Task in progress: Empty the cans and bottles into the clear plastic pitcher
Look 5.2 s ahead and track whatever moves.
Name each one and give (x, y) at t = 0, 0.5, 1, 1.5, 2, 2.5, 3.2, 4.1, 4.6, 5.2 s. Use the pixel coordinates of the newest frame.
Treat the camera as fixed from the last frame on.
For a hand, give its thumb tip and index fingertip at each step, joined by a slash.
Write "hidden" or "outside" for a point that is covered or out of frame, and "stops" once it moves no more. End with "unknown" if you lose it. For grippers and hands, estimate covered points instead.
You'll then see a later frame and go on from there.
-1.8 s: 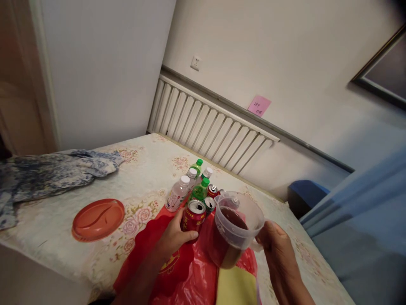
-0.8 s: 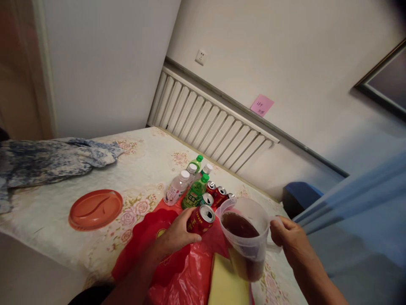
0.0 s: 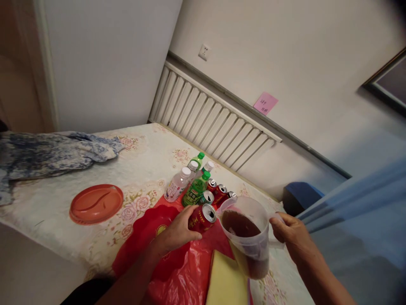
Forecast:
clear plastic pitcher: (247, 236) (246, 236) (246, 236) (247, 236) (247, 236) (248, 236) (248, 237) (247, 237) (244, 240) (222, 222)
red can with silver rim: (202, 218) (202, 218) (202, 219) (202, 218) (202, 219) (203, 220) (202, 220) (203, 220) (203, 220) (194, 209)
left hand: (198, 235)/(202, 206) (198, 235)/(202, 207) (197, 235)/(201, 207) (197, 236)/(201, 207) (197, 235)/(201, 207) (197, 235)/(201, 207) (197, 236)/(201, 207) (197, 236)/(201, 208) (197, 236)/(201, 207) (192, 224)/(194, 197)
right hand: (267, 216)/(280, 231) (266, 216)/(279, 231) (266, 216)/(280, 230) (266, 216)/(280, 230) (266, 216)/(281, 229) (266, 216)/(281, 229) (268, 217)/(281, 230) (266, 218)/(281, 231) (265, 219)/(276, 235) (258, 215)/(256, 231)

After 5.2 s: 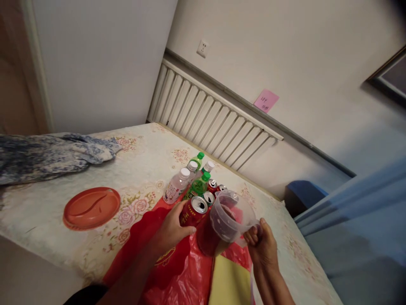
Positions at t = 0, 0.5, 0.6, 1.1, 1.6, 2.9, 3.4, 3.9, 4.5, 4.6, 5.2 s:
red can with silver rim: (193, 212) (192, 214) (193, 215) (202, 256) outside (275, 233) (273, 234) (272, 232) (274, 233) stops
left hand: (191, 227)/(193, 199) (191, 228)/(192, 201) (191, 229)/(192, 201) (200, 277)/(194, 232) outside/(258, 287) unknown
right hand: (260, 217)/(259, 234) (255, 223)/(251, 239) (256, 224)/(252, 240) (263, 231)/(253, 232) outside/(258, 289) (268, 233)/(271, 226) (263, 236)/(267, 230) (264, 234)/(267, 230) (267, 240)/(271, 231) (268, 240)/(271, 232) (267, 296)/(260, 280)

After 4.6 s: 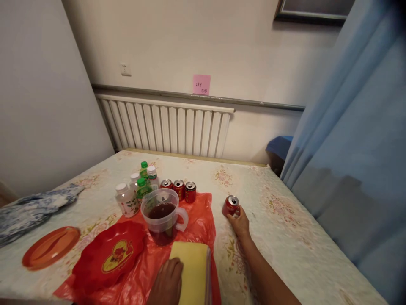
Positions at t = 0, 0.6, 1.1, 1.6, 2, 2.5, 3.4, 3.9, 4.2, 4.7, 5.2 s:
left hand: (177, 273)/(183, 265) (178, 277)/(183, 276) (190, 304)/(193, 280) (191, 302)/(194, 280) (197, 282)/(200, 264) (194, 285)/(202, 272) (196, 283)/(199, 264) (196, 283)/(199, 264) (197, 274)/(198, 256) (196, 276)/(198, 254) (195, 273)/(197, 254)
right hand: (229, 214)/(235, 205) (220, 264)/(219, 252) (218, 269)/(216, 257) (218, 270)/(216, 257) (218, 269)/(216, 257) (218, 269)/(215, 257) (218, 268)/(215, 257) (218, 267)/(215, 257) (218, 267)/(215, 256) (218, 267)/(215, 256) (216, 237)/(214, 240)

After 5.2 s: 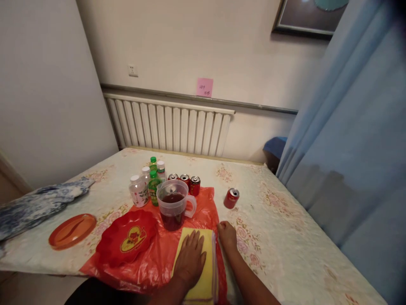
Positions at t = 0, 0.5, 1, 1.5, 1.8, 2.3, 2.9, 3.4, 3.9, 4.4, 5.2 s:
red can with black rim: (195, 186) (195, 186) (195, 186) (195, 186) (195, 186) (195, 186) (195, 186) (195, 186) (194, 184) (196, 187) (211, 236)
right hand: (220, 223)/(218, 227) (218, 220)/(217, 226) (219, 225)/(216, 225) (217, 227)/(215, 230) (218, 227)/(215, 230) (218, 227)/(215, 230) (217, 227)/(214, 230) (207, 204)/(209, 200) (192, 188)/(198, 180) (193, 189)/(198, 181) (209, 243)/(213, 221)

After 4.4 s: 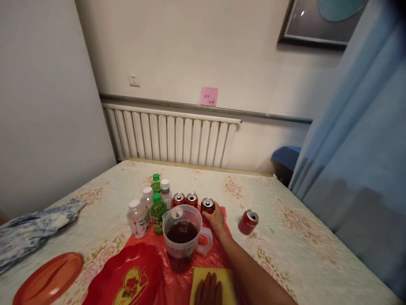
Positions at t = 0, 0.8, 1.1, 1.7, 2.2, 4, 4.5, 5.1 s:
red can with black rim: (207, 209) (242, 295) outside outside outside hidden hidden outside
right hand: (205, 212)/(209, 202) outside/(239, 267) outside/(235, 292) outside outside (244, 226)/(249, 218) (239, 231)/(242, 222) (239, 234)/(242, 224)

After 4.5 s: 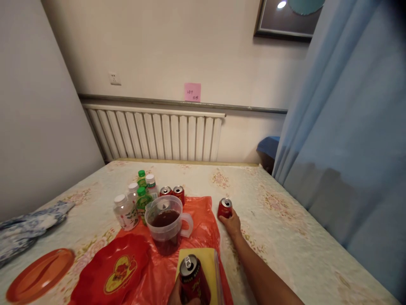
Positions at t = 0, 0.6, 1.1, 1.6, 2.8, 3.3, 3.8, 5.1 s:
clear plastic pitcher: (166, 225) (166, 225) (166, 225) (166, 225) (166, 225) (166, 225) (166, 225) (162, 233)
red can with black rim: hidden (194, 281) (194, 284) (192, 292) (134, 229) (131, 230) (130, 233) hidden
right hand: (221, 216)/(225, 209) (221, 218)/(224, 210) (230, 233)/(236, 223) (236, 261)/(236, 251) (229, 260)/(235, 252) unknown

